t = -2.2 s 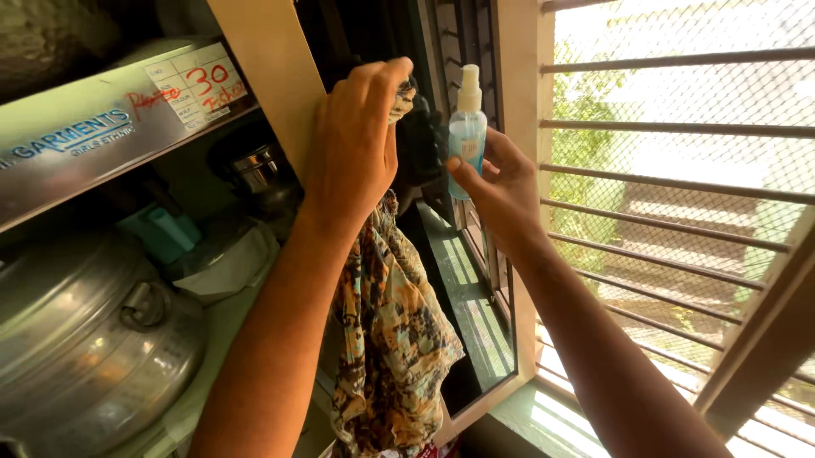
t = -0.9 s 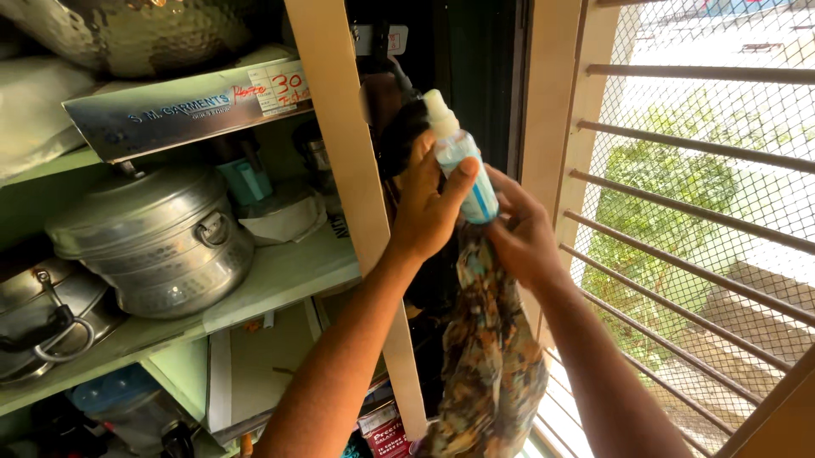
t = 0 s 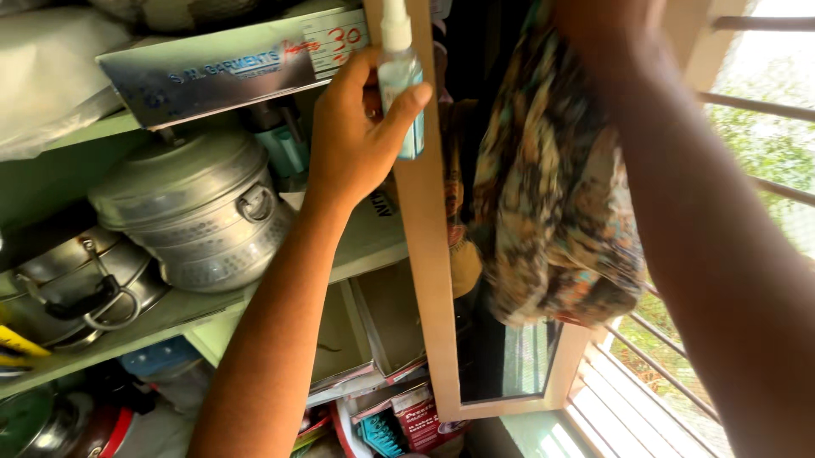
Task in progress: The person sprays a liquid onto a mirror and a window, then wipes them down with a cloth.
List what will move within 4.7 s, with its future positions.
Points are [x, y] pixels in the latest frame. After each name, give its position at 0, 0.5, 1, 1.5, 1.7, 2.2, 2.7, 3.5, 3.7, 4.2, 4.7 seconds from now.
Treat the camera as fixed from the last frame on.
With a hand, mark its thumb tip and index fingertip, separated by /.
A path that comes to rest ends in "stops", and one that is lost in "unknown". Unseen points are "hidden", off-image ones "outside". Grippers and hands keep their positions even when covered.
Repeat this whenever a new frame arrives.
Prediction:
small clear spray bottle with blue liquid: [401, 92] [355, 207] [337, 250] [321, 252] [322, 249] hidden hidden hidden hidden hidden hidden
multicolored patterned cloth: hidden hidden [471, 331] [469, 346] [469, 346] [461, 323] [565, 176] [481, 161] [470, 161] [431, 160] [425, 156]
beige window shutter with dark mirror-like glass: [516, 140] [487, 200] [461, 256] [454, 283] [457, 282] [449, 232] [463, 190] [482, 133] [482, 132] [470, 124] [461, 130]
left hand: [424, 87]/[403, 54] [367, 213]/[340, 169] [349, 251]/[322, 219] [332, 254]/[307, 234] [335, 252]/[308, 231] [355, 217]/[343, 195] unknown

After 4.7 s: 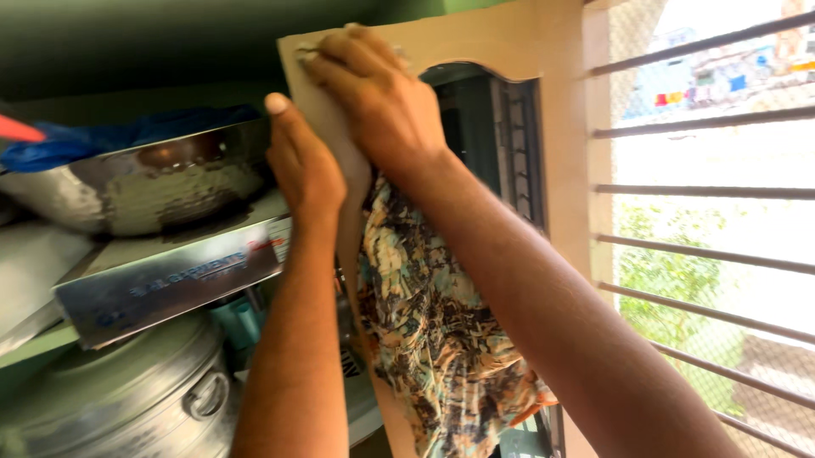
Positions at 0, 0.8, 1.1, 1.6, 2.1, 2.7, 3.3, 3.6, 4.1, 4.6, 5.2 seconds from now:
multicolored patterned cloth: [433, 318] [522, 295] [512, 272] [530, 271] [546, 290] [520, 317] [512, 315] [487, 325] [488, 330] [554, 321] [566, 326]
beige window shutter with dark mirror-like glass: [458, 286] [459, 285] [465, 281] [471, 282] [464, 279] [469, 280] [473, 282] [474, 281] [465, 279] [477, 266] [480, 264]
left hand: [281, 95]/[306, 83] [388, 92]/[379, 49] [397, 93]/[381, 47] [399, 96]/[383, 49] [393, 98]/[382, 49] [385, 109]/[387, 50] [340, 105]/[342, 53] [338, 105]/[344, 52] [350, 107]/[342, 62] [351, 120]/[355, 76] [359, 120]/[364, 103]
right hand: [344, 82]/[319, 56] [432, 80]/[414, 57] [527, 31]/[521, 9] [578, 49]/[571, 15] [531, 64]/[523, 38] [490, 115]/[477, 99] [429, 134]/[421, 118] [402, 145]/[400, 134] [432, 133]/[415, 121] [539, 121]/[530, 109] [551, 161]/[543, 145]

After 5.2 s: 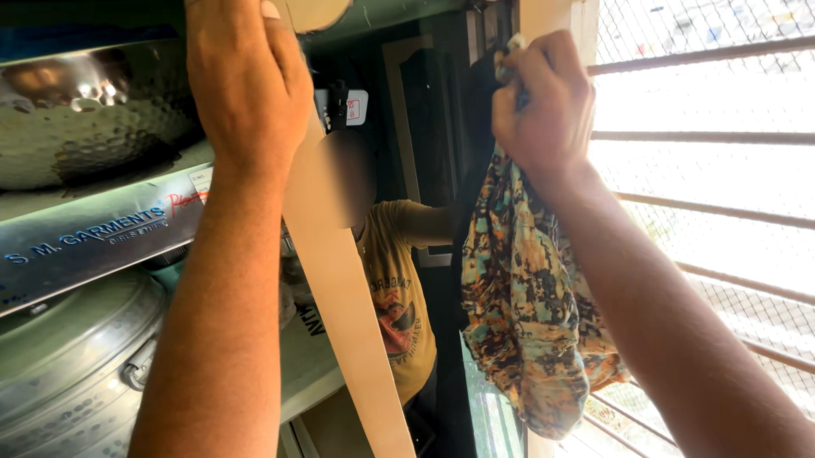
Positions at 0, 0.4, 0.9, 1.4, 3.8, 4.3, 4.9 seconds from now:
multicolored patterned cloth: [528, 280] [504, 292] [422, 300] [414, 327] outside hidden hidden
beige window shutter with dark mirror-like glass: [433, 216] [420, 222] [412, 229] [414, 237] [546, 285] hidden hidden
left hand: [258, 22]/outside [239, 22]/outside [164, 23]/outside [204, 25]/outside [635, 210]/[573, 145] outside unknown
right hand: [518, 85]/[508, 63] [461, 82]/[450, 64] [286, 39]/[271, 23] [306, 128]/[285, 115] outside unknown

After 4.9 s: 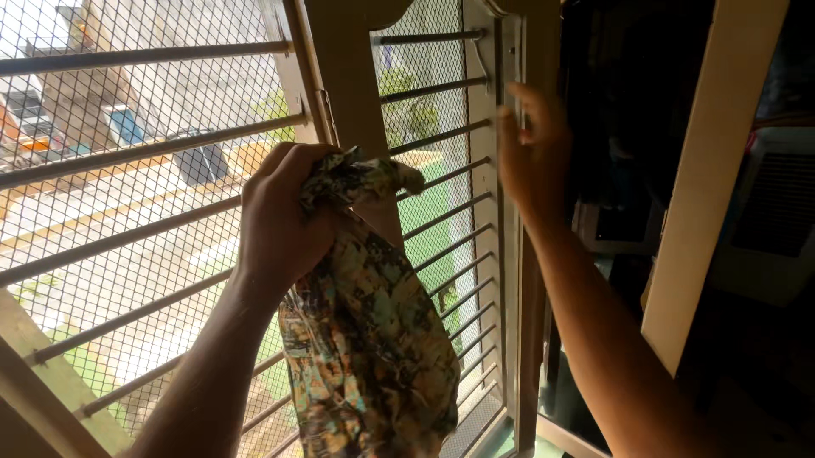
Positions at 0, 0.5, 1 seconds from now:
multicolored patterned cloth: [369, 324] [403, 321] [421, 302]
beige window shutter with clear glass: [439, 235] [474, 230] [502, 229]
left hand: [335, 202]/[337, 152] [412, 195]/[418, 142] [415, 186]/[410, 137]
right hand: [503, 111]/[511, 90] [531, 140]/[567, 124] [570, 163]/[614, 146]

